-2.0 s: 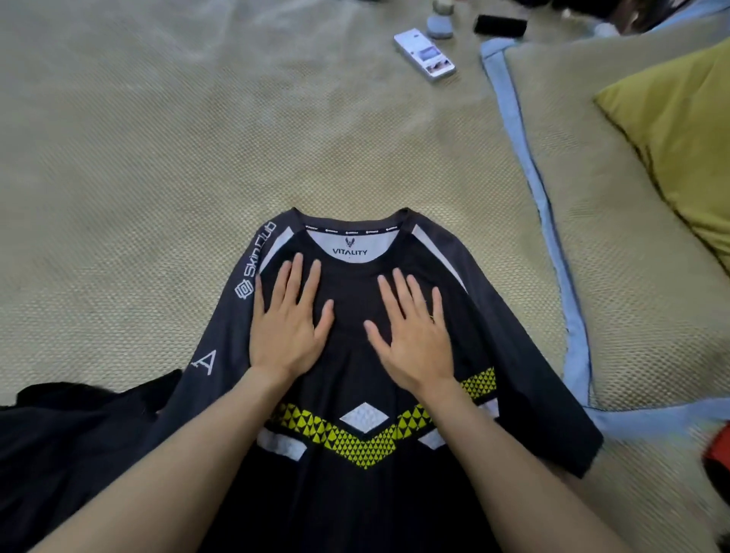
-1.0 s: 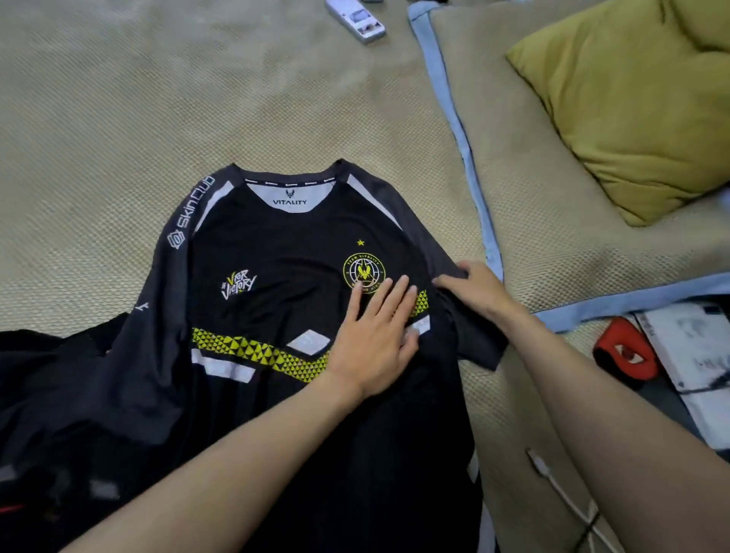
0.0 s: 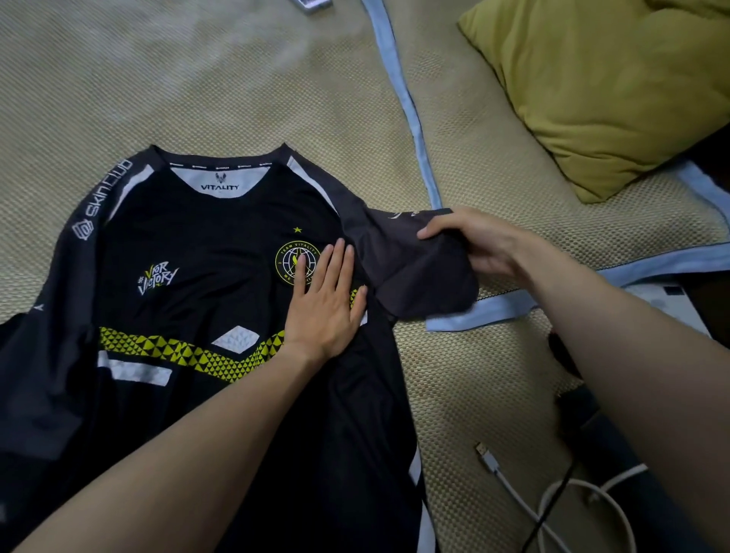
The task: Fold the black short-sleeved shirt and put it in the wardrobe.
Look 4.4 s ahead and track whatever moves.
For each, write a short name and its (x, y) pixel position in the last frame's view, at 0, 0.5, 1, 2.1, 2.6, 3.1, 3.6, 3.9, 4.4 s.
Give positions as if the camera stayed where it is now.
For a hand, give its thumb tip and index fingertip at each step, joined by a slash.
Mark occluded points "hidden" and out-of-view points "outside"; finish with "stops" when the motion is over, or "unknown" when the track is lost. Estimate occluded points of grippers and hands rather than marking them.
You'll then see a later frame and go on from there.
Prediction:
black short-sleeved shirt with yellow chevron: (237, 371) (237, 376) (234, 395) (195, 407) (168, 457) (248, 415) (250, 405) (244, 428) (247, 443)
left hand: (359, 288)/(343, 250) (367, 287)/(346, 246) (149, 291)/(115, 250) outside outside outside outside outside outside
right hand: (419, 245)/(409, 240) (469, 269)/(505, 240) (252, 305)/(249, 292) outside/(35, 350) (79, 418)/(104, 412) outside outside outside outside

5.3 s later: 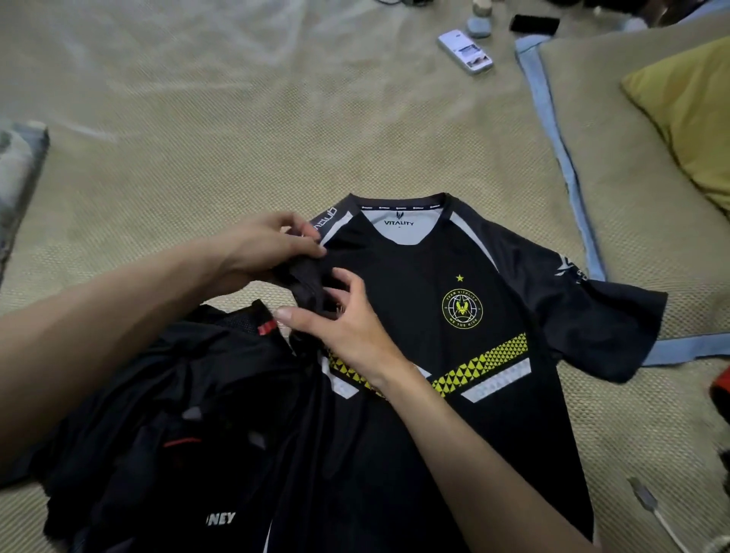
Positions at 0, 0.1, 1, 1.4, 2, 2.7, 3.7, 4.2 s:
black short-sleeved shirt with yellow chevron: (422, 399) (443, 382) (478, 371) (479, 370) (490, 370) (486, 408) (520, 475) (494, 433)
left hand: (324, 254)/(320, 243) (383, 249)/(388, 243) (416, 220)/(423, 217) (433, 213)/(415, 220) (460, 200)/(453, 196) (426, 418)/(413, 406) outside outside
right hand: (279, 314)/(326, 272) (322, 292)/(370, 257) (576, 311)/(582, 310) (614, 302)/(601, 316) (655, 297)/(662, 301) (554, 417)/(571, 422) outside outside

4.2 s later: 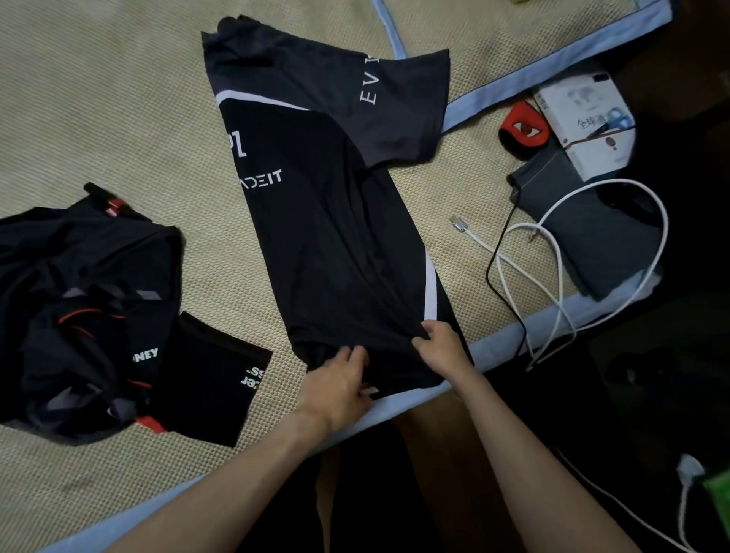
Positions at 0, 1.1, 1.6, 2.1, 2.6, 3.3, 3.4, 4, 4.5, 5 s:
black short-sleeved shirt with yellow chevron: (336, 217) (336, 223) (335, 217) (334, 224) (341, 224) (351, 217) (354, 223) (357, 229) (336, 191) (332, 180)
left hand: (373, 395)/(363, 360) (309, 420)/(322, 420) (323, 395)/(317, 395) (313, 435)/(305, 448) (367, 286)/(371, 273) (390, 174)/(396, 174) (395, 183)/(398, 181) (362, 196)/(339, 159) (344, 121)/(325, 86) (270, 25)/(253, 29)
right hand: (416, 340)/(410, 340) (425, 331)/(422, 326) (409, 333)/(415, 336) (429, 363)/(430, 361) (428, 346)/(437, 361) (447, 342)/(454, 338) (452, 341)/(458, 340) (424, 204)/(420, 209) (413, 110)/(412, 138) (425, 102)/(443, 110)

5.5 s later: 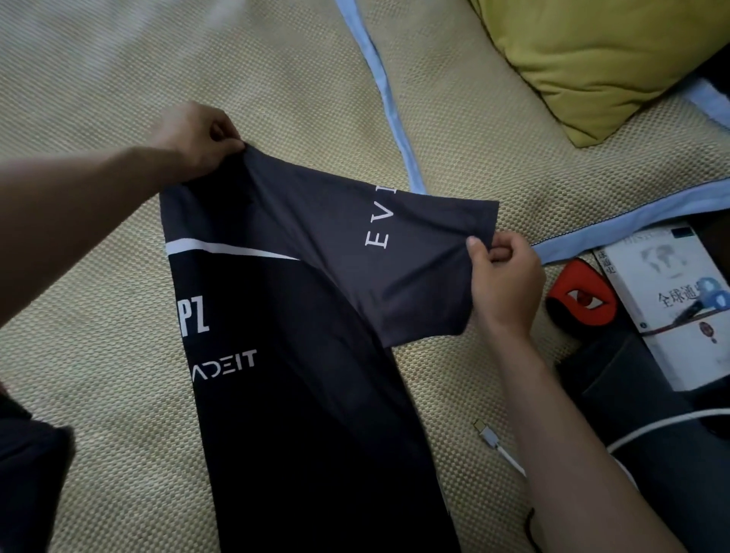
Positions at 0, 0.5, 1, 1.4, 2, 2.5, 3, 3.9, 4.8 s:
black short-sleeved shirt with yellow chevron: (308, 342) (302, 352) (289, 354) (272, 377) (300, 379) (291, 385) (304, 384) (300, 388) (274, 307)
left hand: (238, 144)/(232, 141) (355, 287)/(351, 256) (358, 272)/(352, 241) (175, 273)/(150, 234) (252, 287)/(215, 243) (277, 231)/(298, 222) (211, 261)/(218, 260) (276, 335)/(253, 305) (103, 65)/(97, 57)
right hand: (476, 233)/(485, 243) (424, 296)/(435, 287) (434, 224)/(435, 231) (317, 267)/(336, 256) (301, 298)/(318, 252) (346, 357)/(348, 333) (340, 348)/(353, 331) (323, 304)/(334, 325) (252, 118)/(261, 91)

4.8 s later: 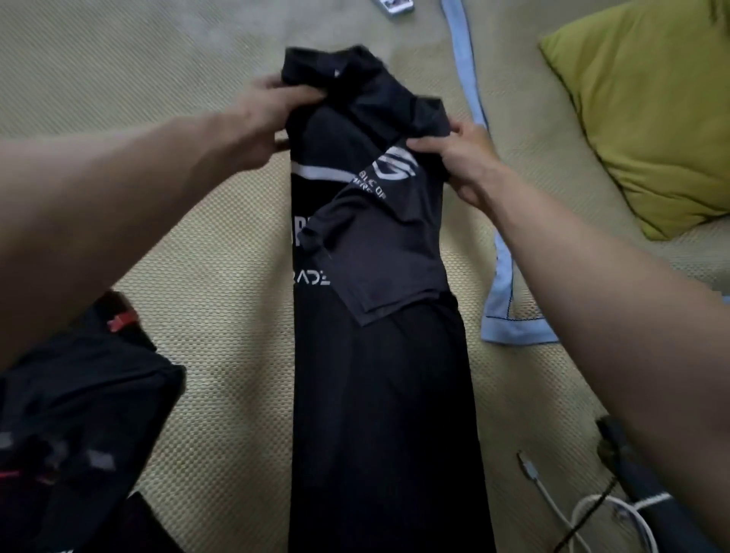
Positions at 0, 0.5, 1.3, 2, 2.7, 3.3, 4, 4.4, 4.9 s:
black short-sleeved shirt with yellow chevron: (376, 308) (380, 433) (386, 454) (379, 548) outside hidden hidden hidden hidden
left hand: (327, 97)/(322, 90) (284, 544)/(280, 517) (344, 357)/(343, 343) (358, 529)/(355, 465) (312, 551)/(292, 520) unknown
right hand: (407, 156)/(415, 137) (463, 467)/(443, 444) (435, 365)/(445, 350) (387, 524)/(394, 467) outside/(455, 539) unknown

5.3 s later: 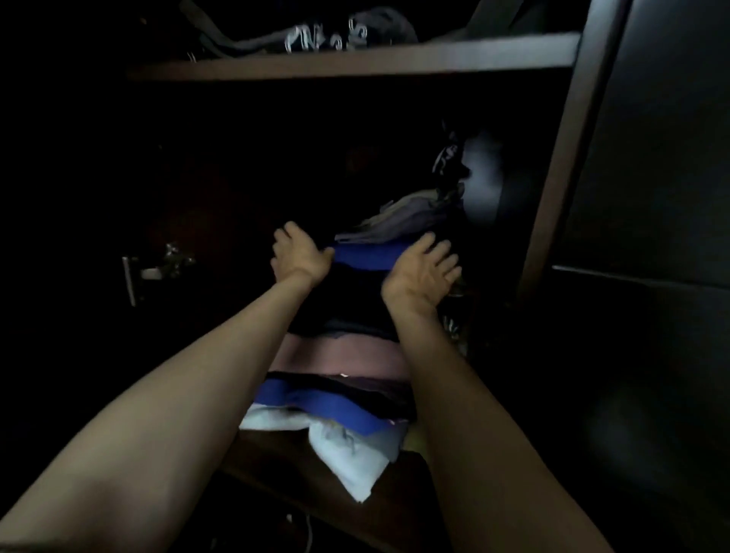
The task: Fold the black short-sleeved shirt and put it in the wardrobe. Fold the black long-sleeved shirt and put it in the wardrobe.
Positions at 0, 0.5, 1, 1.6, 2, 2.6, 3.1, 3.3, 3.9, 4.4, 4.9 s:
black short-sleeved shirt with yellow chevron: (348, 303) (363, 310) (311, 436) hidden hidden hidden hidden hidden hidden hidden hidden
left hand: (332, 247)/(296, 231) (319, 327)/(315, 313) outside unknown
right hand: (404, 267)/(428, 239) (338, 312)/(354, 311) outside unknown

